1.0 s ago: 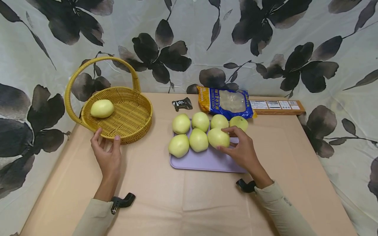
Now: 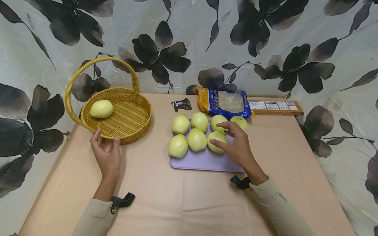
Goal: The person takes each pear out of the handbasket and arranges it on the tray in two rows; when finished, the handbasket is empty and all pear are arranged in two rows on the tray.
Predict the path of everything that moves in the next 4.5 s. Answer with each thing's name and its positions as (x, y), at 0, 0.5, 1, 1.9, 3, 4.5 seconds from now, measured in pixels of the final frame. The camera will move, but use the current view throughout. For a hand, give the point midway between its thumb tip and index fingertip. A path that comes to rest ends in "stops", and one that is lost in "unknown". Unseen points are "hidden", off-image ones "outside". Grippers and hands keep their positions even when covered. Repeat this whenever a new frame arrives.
pale green pear: (102, 109) (102, 109) (102, 109) (102, 109) (100, 113) (143, 110)
right hand: (213, 134) (180, 128) (148, 126) (100, 108) (97, 112) (139, 112)

